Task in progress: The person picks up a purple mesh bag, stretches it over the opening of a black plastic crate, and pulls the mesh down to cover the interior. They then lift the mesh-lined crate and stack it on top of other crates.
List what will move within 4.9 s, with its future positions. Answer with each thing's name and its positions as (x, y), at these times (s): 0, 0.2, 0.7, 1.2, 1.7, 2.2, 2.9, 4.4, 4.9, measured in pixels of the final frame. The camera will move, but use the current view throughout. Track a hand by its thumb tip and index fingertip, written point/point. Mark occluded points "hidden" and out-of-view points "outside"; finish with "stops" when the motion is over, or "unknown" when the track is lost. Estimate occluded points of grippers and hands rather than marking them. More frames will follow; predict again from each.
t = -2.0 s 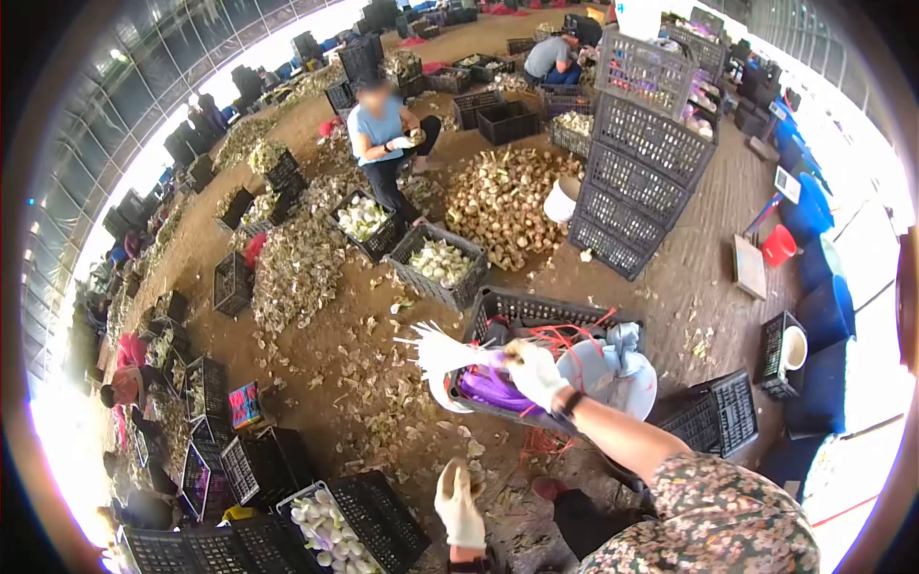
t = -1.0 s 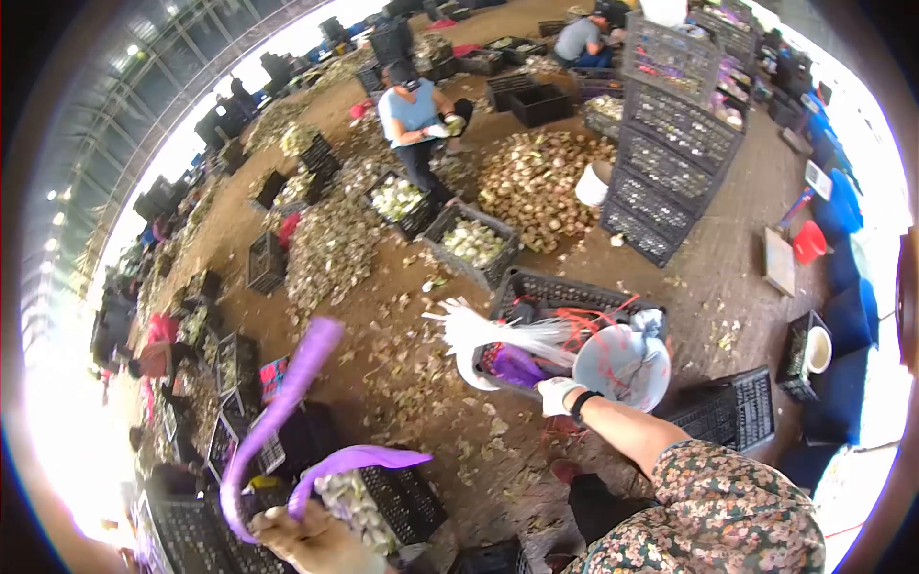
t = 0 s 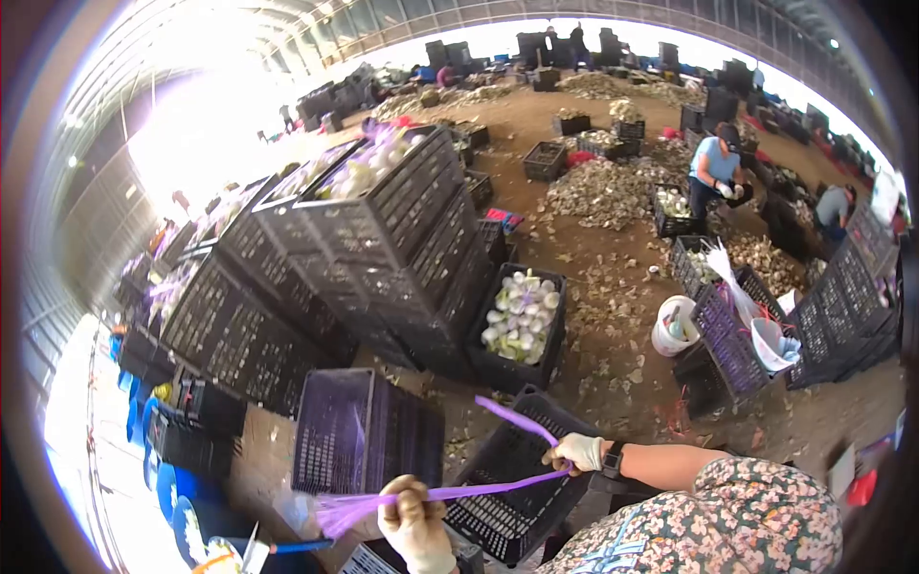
purple mesh bag: (459, 492) (444, 492) (481, 461) (553, 364) (508, 448) (537, 449) (545, 458) (524, 478) (530, 480)
left hand: (405, 493)/(404, 479) (452, 484)/(455, 476) (434, 493)/(440, 488) (437, 536)/(426, 531) (511, 499)/(442, 386) (455, 523)/(453, 507) (528, 467)/(520, 437) (408, 505)/(413, 505) (420, 509)/(450, 487)
right hand: (546, 455)/(547, 464) (522, 473)/(533, 461) (516, 409)/(506, 409) (573, 352)/(570, 352) (526, 444)/(513, 443) (603, 337)/(595, 334) (525, 418)/(512, 412) (588, 419)/(582, 421) (553, 428)/(549, 428)

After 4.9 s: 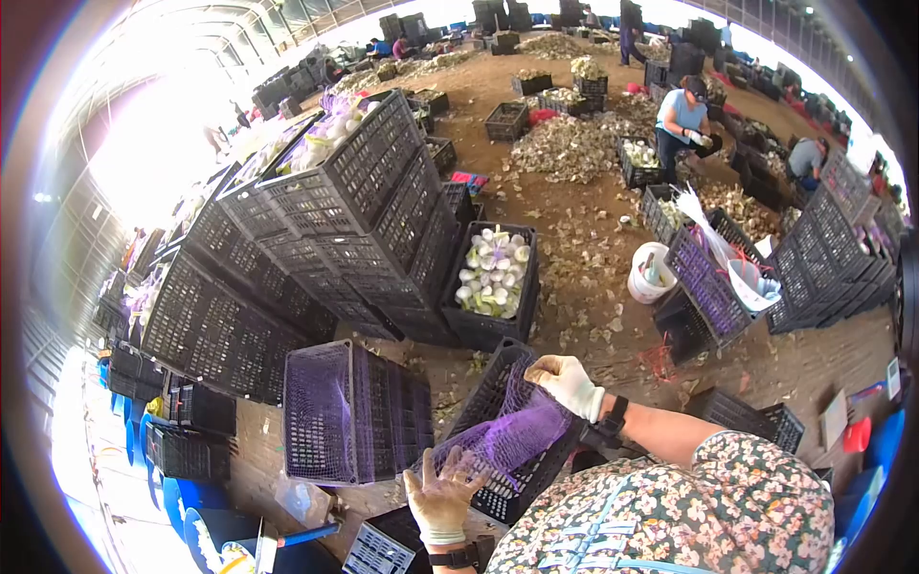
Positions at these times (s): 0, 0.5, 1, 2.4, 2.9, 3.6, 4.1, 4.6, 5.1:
purple mesh bag: (514, 430) (498, 434) (497, 424) (508, 427) (525, 445) (548, 463) (505, 444) (502, 415) (503, 419)
left hand: (406, 473)/(435, 447) (364, 481)/(369, 476) (405, 487)/(405, 490) (427, 511)/(444, 501) (511, 531)/(514, 532) (480, 540)/(480, 540) (417, 484)/(421, 485) (467, 418)/(442, 404) (440, 447)/(411, 448)
right hand: (532, 374)/(528, 375) (573, 352)/(568, 358) (529, 324)/(530, 324) (576, 343)/(573, 360) (607, 375)/(604, 374) (569, 361)/(571, 361) (506, 342)/(509, 343) (502, 328)/(501, 331) (529, 338)/(531, 337)

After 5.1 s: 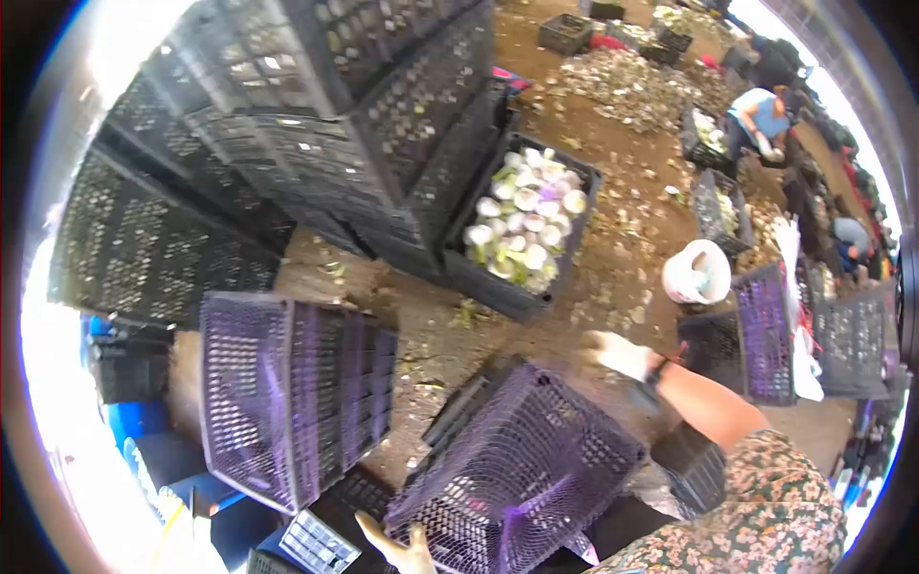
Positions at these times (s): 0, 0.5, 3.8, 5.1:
purple mesh bag: (520, 495) (485, 527) hidden hidden
black plastic crate: (517, 474) (467, 487) hidden hidden
black plastic crate: (692, 466) hidden (727, 466) hidden
left hand: (422, 524)/(377, 514) outside (647, 505)/(633, 497) unknown
right hand: (581, 365)/(578, 356) (601, 453)/(581, 392) (708, 455)/(707, 455) unknown

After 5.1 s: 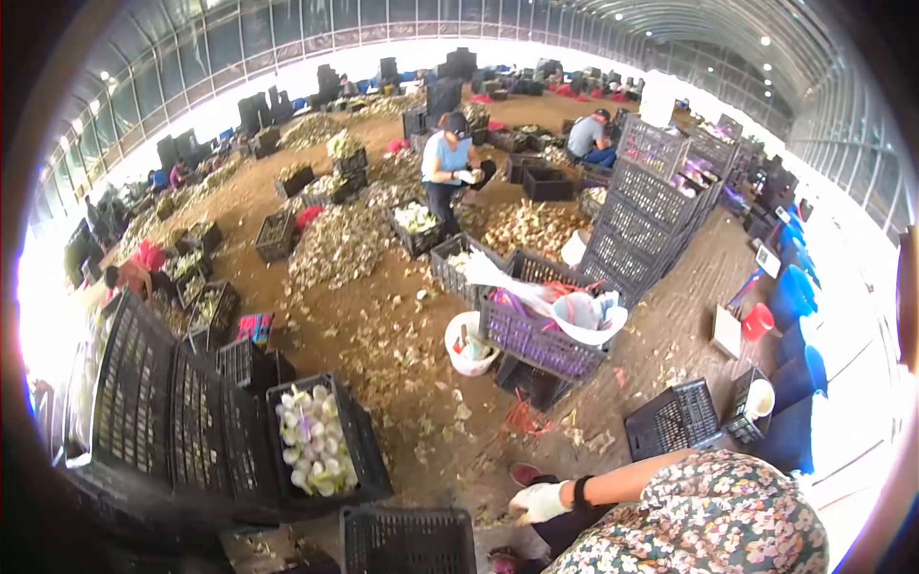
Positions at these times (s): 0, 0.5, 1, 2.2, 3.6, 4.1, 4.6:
purple mesh bag: hidden (505, 297) (522, 283) (401, 476) outside outside hidden
black plastic crate: hidden (438, 500) hidden outside stops

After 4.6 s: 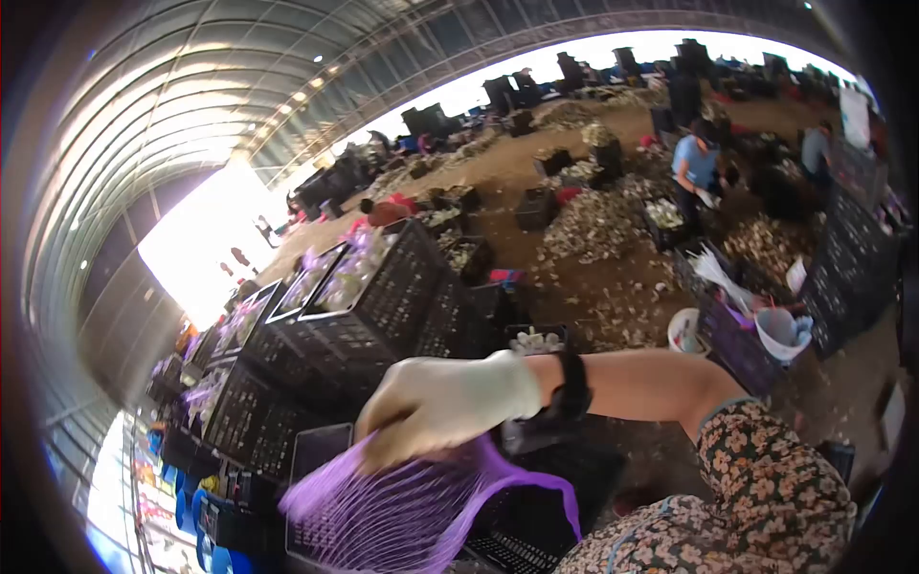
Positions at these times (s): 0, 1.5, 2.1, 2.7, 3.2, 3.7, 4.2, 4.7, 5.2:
purple mesh bag: (416, 509) (463, 466) (505, 507) (515, 483) (524, 488) (531, 498) (562, 502) (566, 506) (570, 511)
left hand: outside (435, 480)/(441, 478) (385, 552)/(392, 555) (435, 544)/(436, 552) (470, 561)/(478, 566) (496, 558)/(509, 556) outside outside outside
right hand: (372, 460)/(407, 463) (480, 437)/(475, 439) (582, 413)/(575, 418) (550, 395)/(555, 397) (577, 425)/(580, 426) (584, 451)/(580, 456) (637, 439)/(637, 443) (639, 443)/(640, 452) (626, 447)/(630, 456)

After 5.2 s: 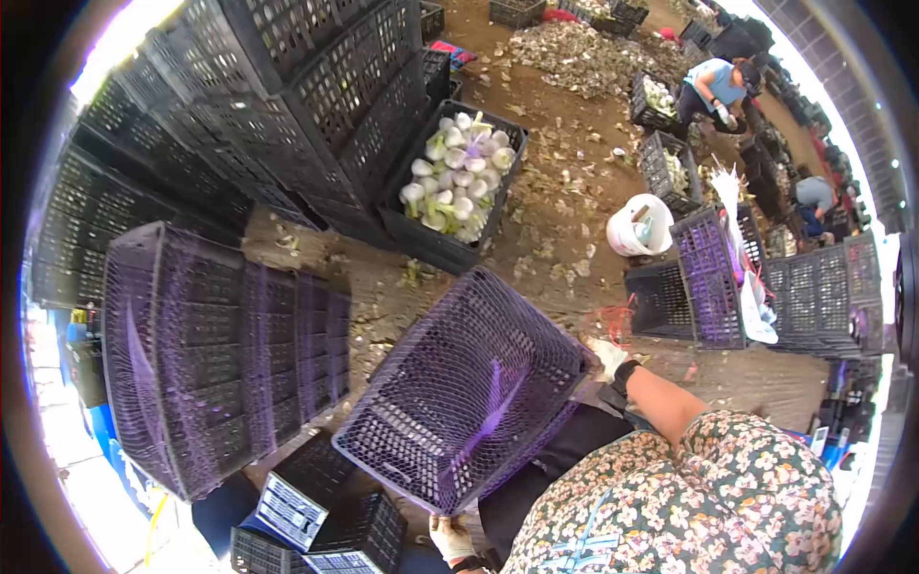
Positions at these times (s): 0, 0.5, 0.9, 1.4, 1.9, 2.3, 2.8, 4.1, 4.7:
purple mesh bag: (481, 402) (488, 416) (483, 416) (444, 430) (450, 425) (477, 404) (501, 395) (472, 384) hidden
black plastic crate: (462, 390) (462, 390) (462, 390) (449, 411) (444, 401) (459, 389) (488, 387) (462, 376) hidden
left hand: (449, 512)/(445, 505) (455, 509)/(447, 503) (451, 500)/(445, 492) (340, 475)/(351, 455) (339, 442)/(346, 441) (328, 454)/(347, 442) (365, 447)/(362, 459) (382, 468)/(373, 463) unknown
right hand: (577, 340)/(569, 346) (570, 333)/(560, 335) (572, 313)/(556, 323) (518, 349)/(520, 312) (517, 343)/(530, 315) (525, 347)/(532, 322) (504, 298)/(495, 292) (513, 285)/(503, 272) (752, 245)/(578, 45)

